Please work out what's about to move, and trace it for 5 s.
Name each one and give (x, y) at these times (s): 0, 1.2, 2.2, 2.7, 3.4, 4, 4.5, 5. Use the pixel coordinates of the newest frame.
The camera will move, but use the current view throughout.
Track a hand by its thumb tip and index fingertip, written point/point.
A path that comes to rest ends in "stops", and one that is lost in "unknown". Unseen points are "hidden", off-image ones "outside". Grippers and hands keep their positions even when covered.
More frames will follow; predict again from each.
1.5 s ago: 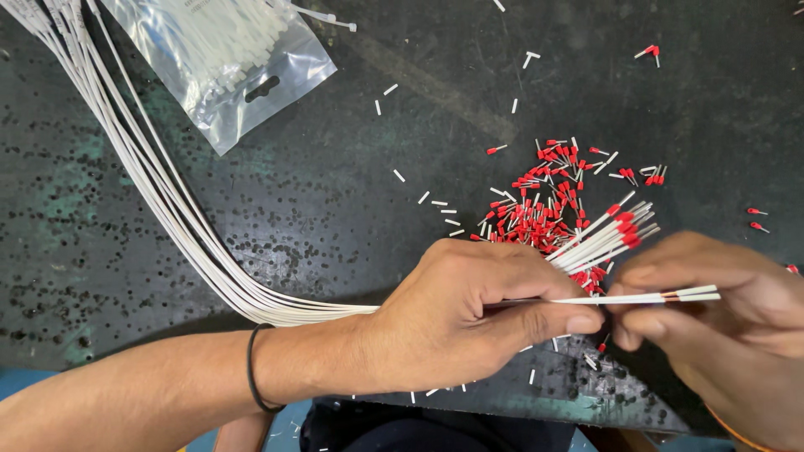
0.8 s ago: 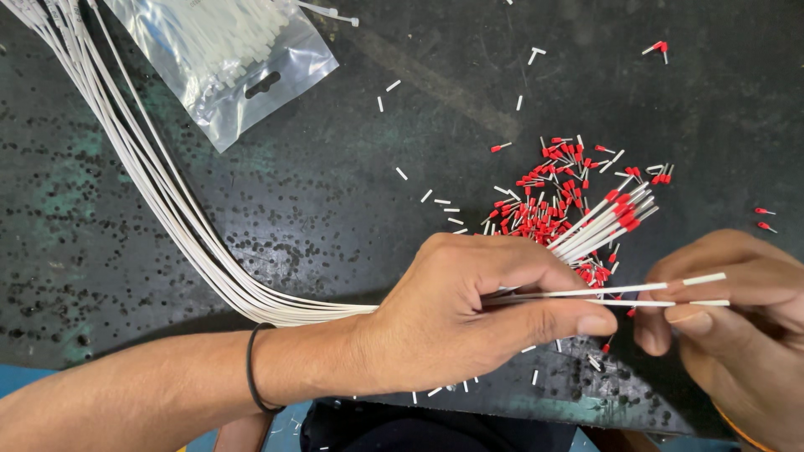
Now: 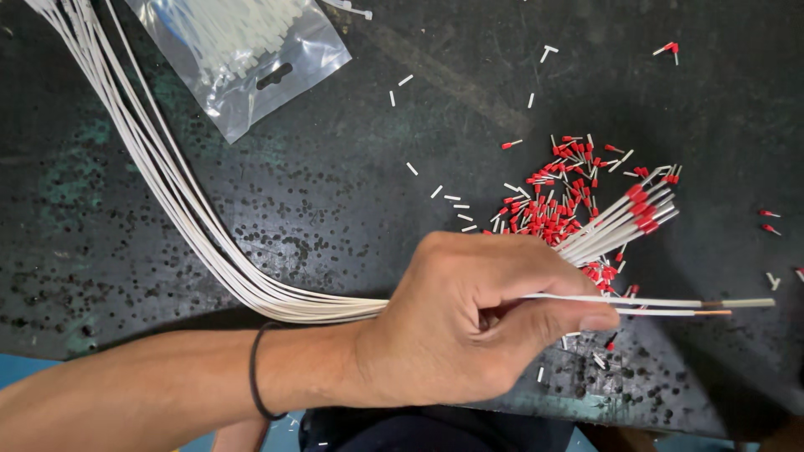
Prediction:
small red wire ferrule: hidden hidden (702, 274) (676, 268) (686, 289) (646, 288) (654, 288) (665, 289)
left hand: (572, 312)/(588, 314) (578, 272)/(576, 268) (575, 290)/(572, 284) (577, 301)/(579, 295) (578, 301)/(581, 293) (584, 299)/(575, 299) (584, 309)/(577, 302) (588, 301)/(583, 298)
right hand: (698, 300)/(691, 281) (644, 237)/(650, 216) (744, 270)/(712, 267) (715, 258)/(683, 258) (728, 285)/(695, 286) (661, 297)/(665, 283) (643, 279)/(648, 270) (613, 299)/(607, 276)

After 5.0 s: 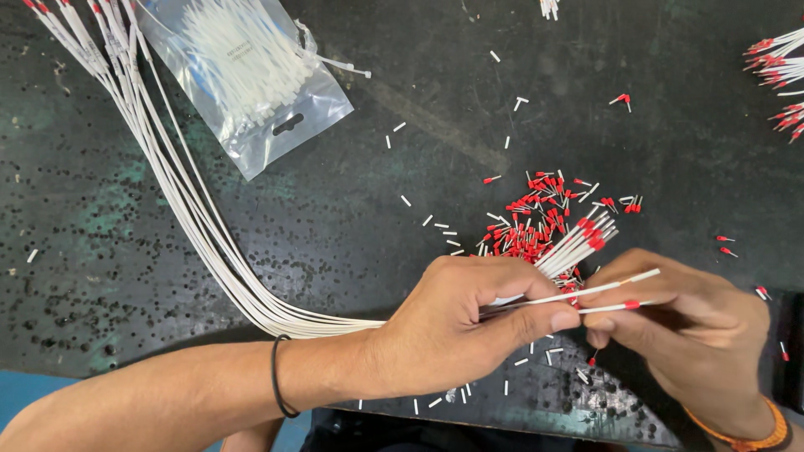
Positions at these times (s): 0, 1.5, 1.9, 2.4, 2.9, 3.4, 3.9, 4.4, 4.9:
small red wire ferrule: hidden hidden hidden hidden hidden (661, 263) (654, 286) (660, 306) (652, 314)
left hand: (566, 317)/(563, 316) (560, 327)/(564, 321) (550, 291)/(553, 287) (551, 300)/(558, 294) (540, 306)/(541, 302) (556, 307)/(560, 302) (560, 324)/(560, 318) stops
right hand: (596, 320)/(589, 298) (646, 315)/(641, 301) (644, 287)/(632, 271) (618, 292)/(593, 273) (639, 269)/(644, 254) (683, 284)/(672, 267) (685, 282)/(654, 285) (691, 299)/(658, 300) (670, 318)/(659, 307)

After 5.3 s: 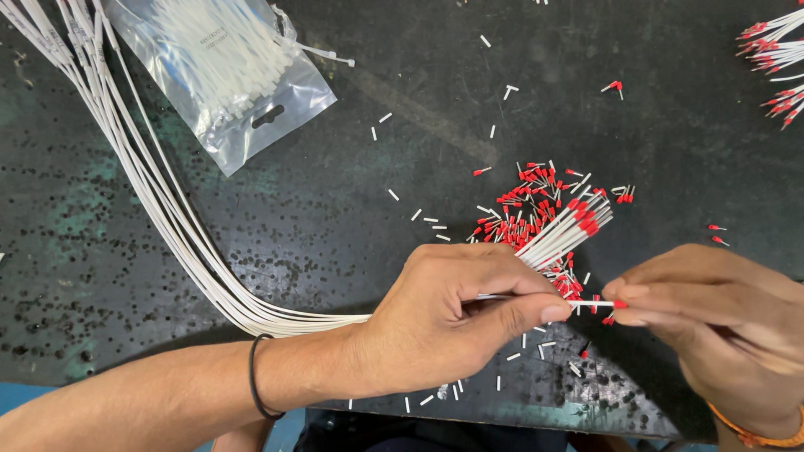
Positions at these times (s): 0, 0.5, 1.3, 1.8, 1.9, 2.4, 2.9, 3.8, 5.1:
bundle of white wires with red ferrule tips: (254, 316) (260, 319) (264, 319) (266, 320) (266, 319) (335, 280) (513, 219) outside outside
small red wire ferrule: (621, 304) (627, 304) (639, 305) hidden hidden hidden hidden hidden hidden
left hand: (557, 313)/(556, 306) (551, 319)/(554, 313) (562, 320)/(560, 310) (569, 367)/(540, 364) (571, 371)/(541, 366) (606, 362)/(569, 336) (448, 263)/(476, 217) outside outside
right hand: (630, 307)/(639, 292) (606, 300)/(622, 291) (598, 315)/(591, 298) (589, 305)/(585, 288) (575, 307)/(570, 292) (619, 246)/(589, 236) outside outside (755, 33)/outside

